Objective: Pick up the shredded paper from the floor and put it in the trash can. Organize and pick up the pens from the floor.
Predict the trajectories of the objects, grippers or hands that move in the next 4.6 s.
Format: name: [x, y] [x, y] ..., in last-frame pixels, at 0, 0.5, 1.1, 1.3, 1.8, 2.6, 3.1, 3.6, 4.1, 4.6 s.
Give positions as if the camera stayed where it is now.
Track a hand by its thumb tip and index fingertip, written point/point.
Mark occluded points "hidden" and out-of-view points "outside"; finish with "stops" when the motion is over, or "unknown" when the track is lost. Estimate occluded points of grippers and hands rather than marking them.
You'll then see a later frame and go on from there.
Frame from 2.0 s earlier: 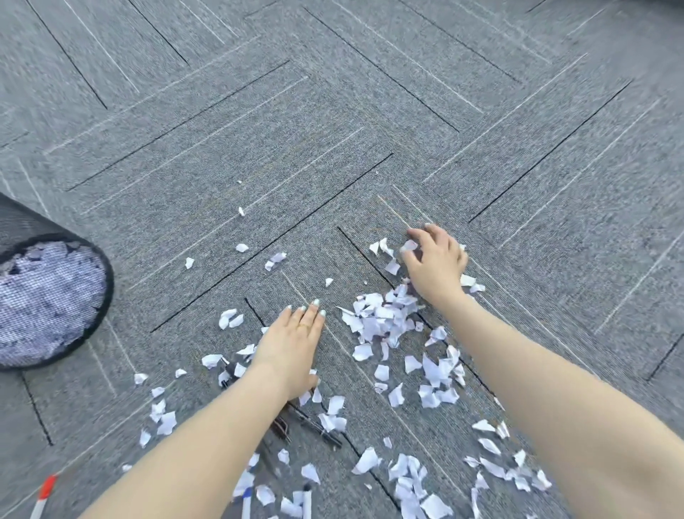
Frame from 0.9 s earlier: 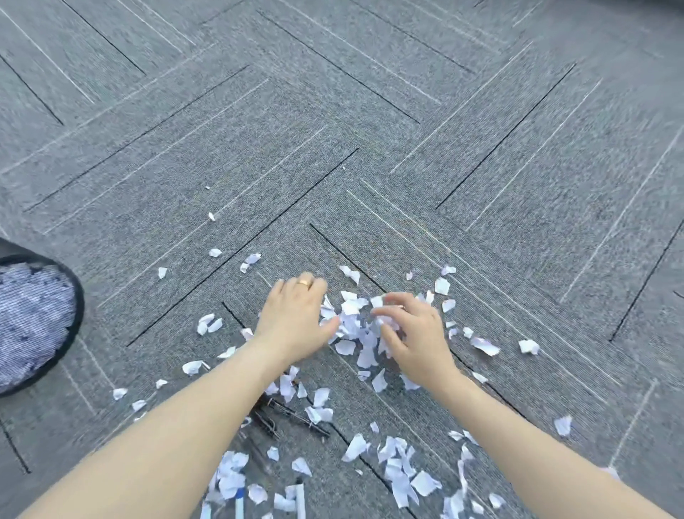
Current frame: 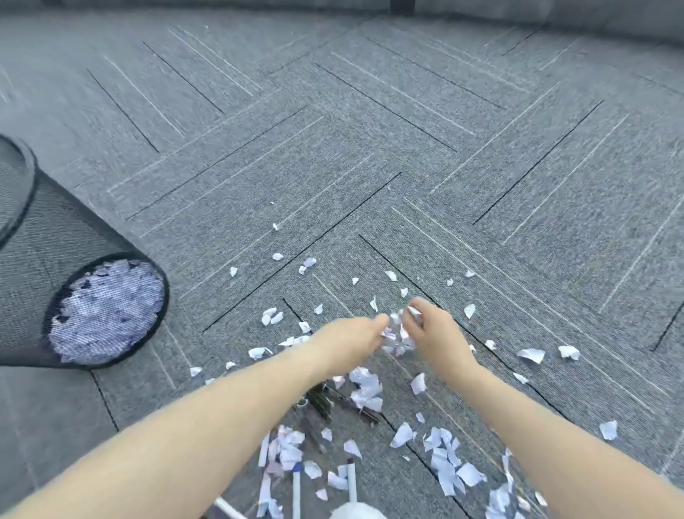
handful of white paper scraps: [395, 330] [201, 173] outside outside outside hidden hidden hidden hidden hidden
pair of black pens: [320, 401] [320, 401] [320, 401] [320, 401] [320, 401] [320, 401] [320, 401] [320, 401] [310, 404] [304, 408]
clear gel pen: [350, 405] [350, 405] [350, 405] [350, 405] [350, 405] [350, 405] [350, 405] [350, 405] [341, 389] [331, 405]
left hand: [380, 333]/[377, 334] [183, 187]/[163, 205] outside outside outside outside [61, 220]/[84, 212] [313, 373]/[324, 365] [310, 367]/[312, 360] [283, 372]/[301, 371]
right hand: [400, 311]/[407, 325] [211, 156]/[211, 173] outside outside outside outside [321, 255]/[308, 248] [360, 371]/[357, 362] [369, 393]/[369, 369] [350, 406]/[358, 372]

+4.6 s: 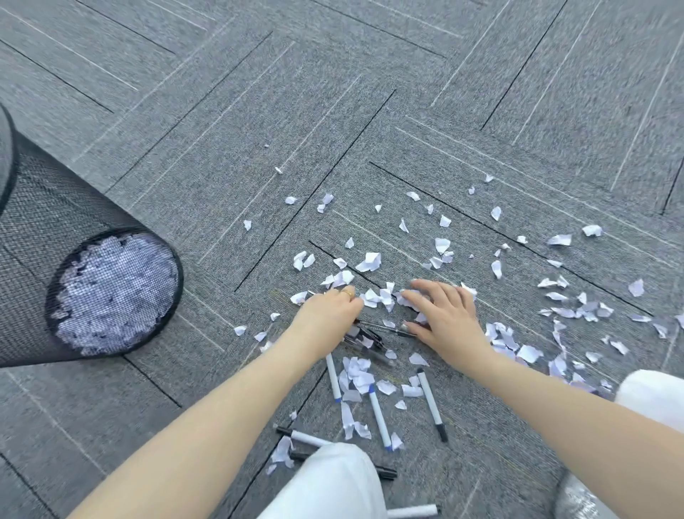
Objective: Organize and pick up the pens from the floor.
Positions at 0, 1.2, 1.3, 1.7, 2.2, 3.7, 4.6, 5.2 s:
pair of black pens: [363, 337] [313, 344] [303, 340] [225, 363] [201, 371] [193, 374] stops
clear gel pen: [387, 329] [360, 290] [348, 282] [252, 329] [219, 366] stops
left hand: [336, 308]/[352, 304] [326, 358]/[320, 373] [317, 354]/[314, 365] [242, 365]/[239, 377] [209, 372]/[188, 373] [268, 236]/[245, 217] [277, 182]/[271, 162] [383, 241]/[386, 214]
right hand: [406, 325]/[404, 293] [365, 305]/[370, 314] [356, 301]/[358, 311] [261, 351]/[266, 354] [241, 346]/[247, 342] [395, 333]/[392, 327] [405, 331]/[398, 321] [420, 270]/[416, 261]

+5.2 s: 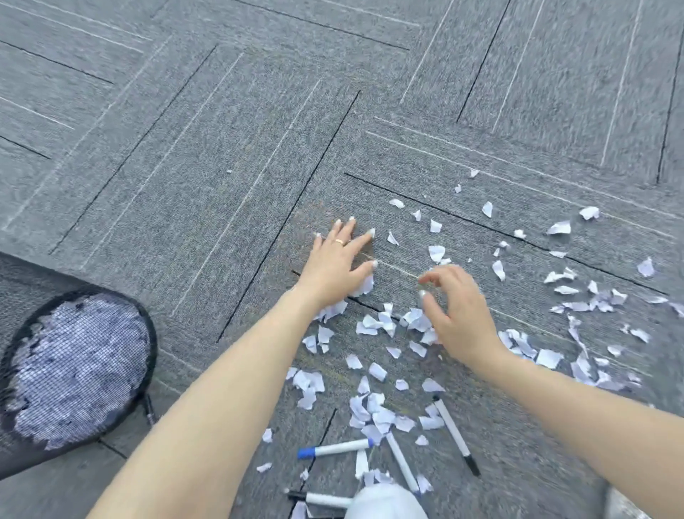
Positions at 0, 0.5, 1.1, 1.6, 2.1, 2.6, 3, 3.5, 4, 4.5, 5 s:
handful of white paper scraps: [383, 319] [383, 319] [383, 319] [392, 322] [367, 342] [379, 315] [104, 242] outside outside hidden hidden
left hand: [375, 259]/[373, 228] [333, 284]/[312, 256] [359, 333]/[356, 294] [361, 341]/[354, 290] [366, 354]/[358, 324] [348, 317]/[348, 332] [4, 229]/[25, 251] outside outside outside [327, 362]/[303, 316]
right hand: [420, 289]/[415, 278] [396, 270]/[390, 256] [399, 232]/[382, 227] [411, 275]/[419, 243] [368, 352]/[376, 332] [392, 291]/[406, 316] [149, 185]/[153, 208] outside outside [113, 191]/[110, 192] [357, 334]/[332, 293]

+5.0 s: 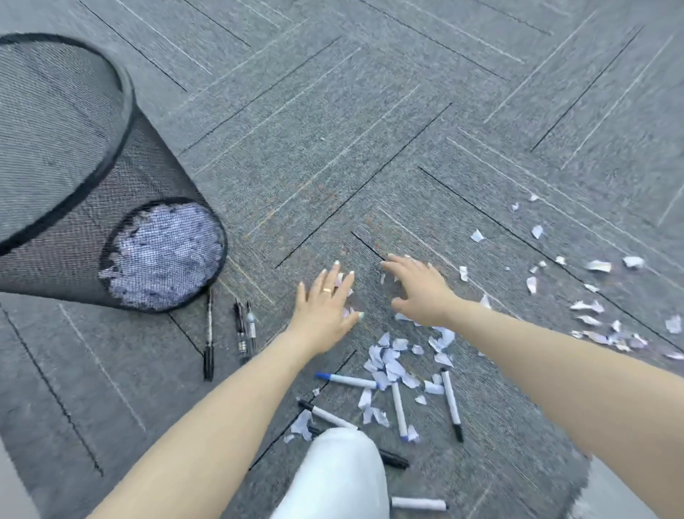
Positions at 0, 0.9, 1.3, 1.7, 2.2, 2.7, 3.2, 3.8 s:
handful of white paper scraps: [391, 362] [425, 335] [410, 333] [410, 315] [346, 205] outside [28, 183] [90, 221]
left hand: [360, 311]/[351, 270] [406, 351]/[412, 298] [380, 344]/[396, 322] [380, 320]/[396, 311] [335, 235]/[338, 242] outside outside/[31, 170] outside/[6, 148]
right hand: [391, 298]/[380, 259] [438, 338]/[473, 294] [424, 344]/[426, 330] [423, 319]/[432, 323] [346, 167]/[357, 188] outside outside [26, 33]/outside

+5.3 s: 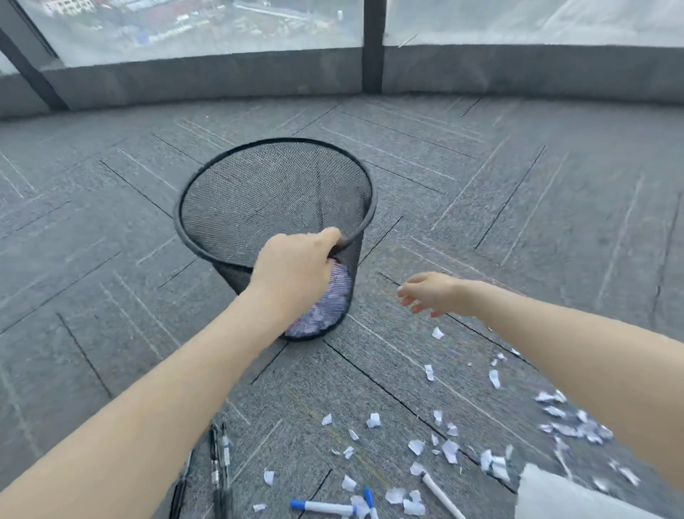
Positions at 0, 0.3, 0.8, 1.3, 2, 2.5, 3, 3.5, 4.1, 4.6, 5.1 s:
black mesh trash can: [283, 238] [297, 238] stops
handful of white paper scraps: hidden hidden [575, 451] [575, 451] [575, 451] [575, 451] [575, 451] [575, 451] [528, 431] [520, 413] [509, 404]
left hand: [329, 251]/[332, 231] [444, 331]/[449, 310] [407, 405]/[409, 363] [398, 439]/[403, 383] [471, 412]/[466, 369] [474, 393]/[473, 366] [472, 376]/[457, 342] [493, 399]/[493, 357] [510, 452]/[513, 421] [495, 420]/[474, 377] [479, 356]/[459, 324]
right hand: [400, 288]/[400, 299] [489, 298]/[483, 301] [508, 302]/[486, 287] [477, 336]/[455, 330] [573, 351]/[569, 340] [511, 370]/[499, 355] [614, 401]/[638, 382] [637, 419]/[669, 407] [515, 449]/[522, 425] [527, 391]/[534, 406] [524, 380]/[528, 398]

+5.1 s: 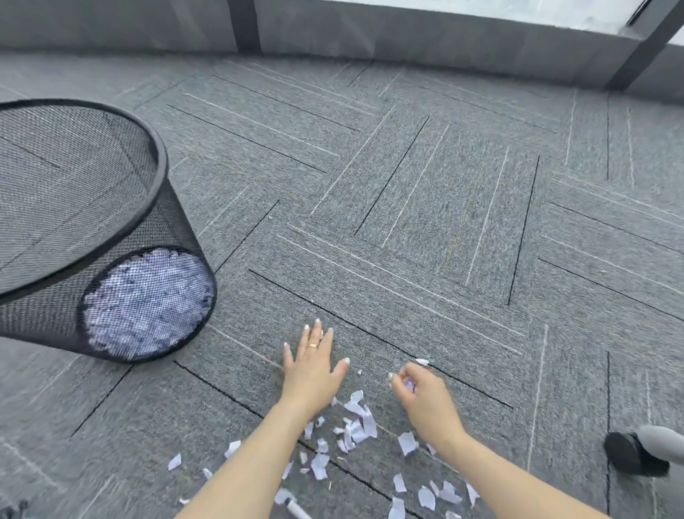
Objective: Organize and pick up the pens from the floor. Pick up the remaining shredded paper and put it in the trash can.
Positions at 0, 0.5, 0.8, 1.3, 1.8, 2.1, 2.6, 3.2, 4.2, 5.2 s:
handful of white paper scraps: [374, 405] [379, 396] [385, 382] [66, 186] outside [50, 217] [81, 272] hidden hidden hidden
white marker with blue cap: outside outside outside outside outside outside outside outside outside [158, 417]
white marker with black cap: outside outside outside outside outside outside outside outside outside [108, 481]
left hand: [349, 354]/[332, 321] [352, 410]/[362, 400] [352, 382]/[364, 370] [67, 208]/[78, 218] outside outside/[15, 189] outside outside outside [69, 507]/[37, 489]
right hand: [392, 373]/[396, 390] [392, 376]/[399, 396] [384, 355]/[389, 377] [41, 97]/[56, 127] outside/[6, 178] outside/[36, 182] outside [10, 245]/outside outside [166, 427]/[176, 432]

